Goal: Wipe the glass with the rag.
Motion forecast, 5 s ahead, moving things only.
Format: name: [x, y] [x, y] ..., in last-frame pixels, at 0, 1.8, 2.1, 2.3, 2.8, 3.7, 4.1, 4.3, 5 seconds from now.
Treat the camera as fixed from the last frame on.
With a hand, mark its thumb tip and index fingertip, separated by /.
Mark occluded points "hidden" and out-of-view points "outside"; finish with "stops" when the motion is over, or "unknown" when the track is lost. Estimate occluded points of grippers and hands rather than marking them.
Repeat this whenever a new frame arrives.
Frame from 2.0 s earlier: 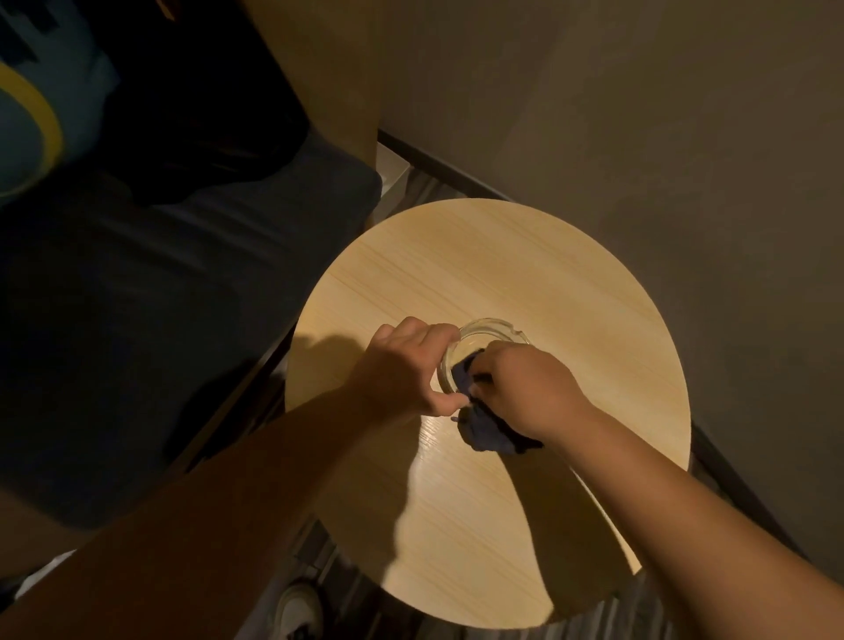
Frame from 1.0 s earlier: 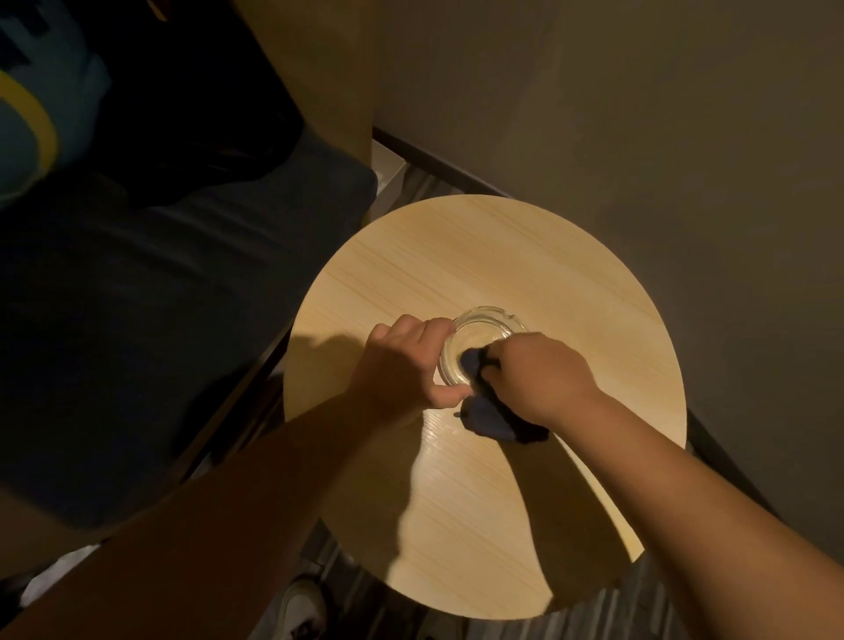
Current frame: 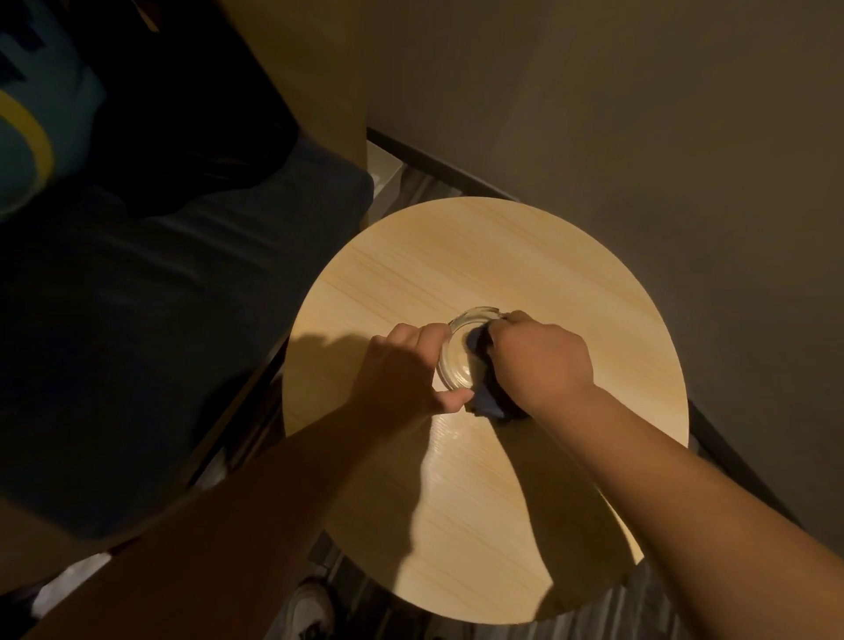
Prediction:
clear glass ashtray: [479, 351] [478, 363] [480, 373] [481, 372] [465, 372] [463, 381] [460, 381] [461, 363] [458, 356]
dark blue rag: [489, 381] [534, 383] [527, 396] [530, 392] [520, 385] [510, 366] [509, 400] [517, 385] [509, 352]
left hand: [464, 389]/[445, 343] [440, 332]/[448, 307] [446, 372]/[435, 371] [435, 428]/[426, 411] [445, 333]/[442, 320] [433, 340]/[430, 332] [429, 381]/[417, 372] [415, 407]/[399, 405] [412, 340]/[406, 324]
right hand: [493, 373]/[495, 353] [518, 346]/[529, 351] [519, 354]/[528, 359] [518, 352]/[525, 361] [500, 342]/[510, 350] [477, 337]/[485, 336] [501, 359]/[507, 361] [496, 346]/[501, 342] [473, 319]/[475, 312]

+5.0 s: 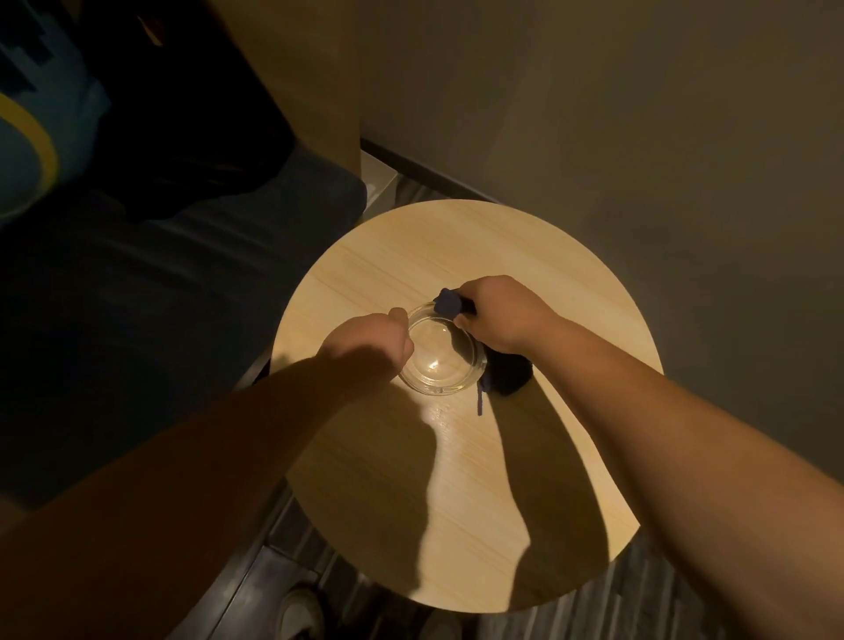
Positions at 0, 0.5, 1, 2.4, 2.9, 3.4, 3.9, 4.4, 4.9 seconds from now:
clear glass ashtray: [440, 350] [435, 358] [444, 372] [438, 370] [433, 370] stops
dark blue rag: [491, 346] [480, 378] [481, 349] [498, 344] [554, 398] [646, 430] [636, 485] [583, 423] [534, 478]
left hand: [396, 334]/[391, 320] [403, 343]/[391, 338] [394, 338]/[379, 348] [392, 357]/[385, 348] [540, 369]/[549, 288] [718, 407]/[705, 391] [615, 460]/[616, 436] [532, 431]/[546, 429] [496, 565]/[480, 492]
right hand: [455, 314]/[458, 308] [473, 333]/[480, 339] [445, 324]/[444, 323] [487, 310]/[474, 307] [564, 378]/[566, 371] [682, 467]/[689, 420] [673, 533]/[664, 474] [648, 466]/[650, 448] [572, 599]/[570, 513]

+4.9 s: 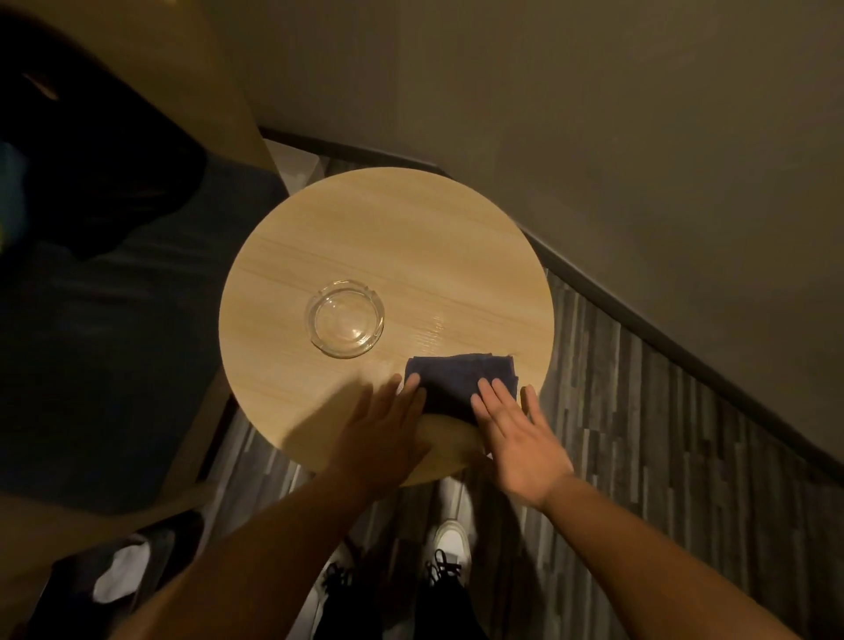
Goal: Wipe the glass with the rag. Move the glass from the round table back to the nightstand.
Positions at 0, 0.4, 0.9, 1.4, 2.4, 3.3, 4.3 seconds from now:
clear glass ashtray: [346, 318] [346, 318] [346, 318] [339, 325] outside outside outside
left hand: [424, 446]/[410, 401] [406, 427]/[395, 386] [327, 351]/[290, 285] [329, 352]/[311, 297] outside outside outside
right hand: [492, 459]/[482, 399] [450, 399]/[459, 369] [356, 361]/[378, 281] [352, 365]/[361, 285] outside outside outside

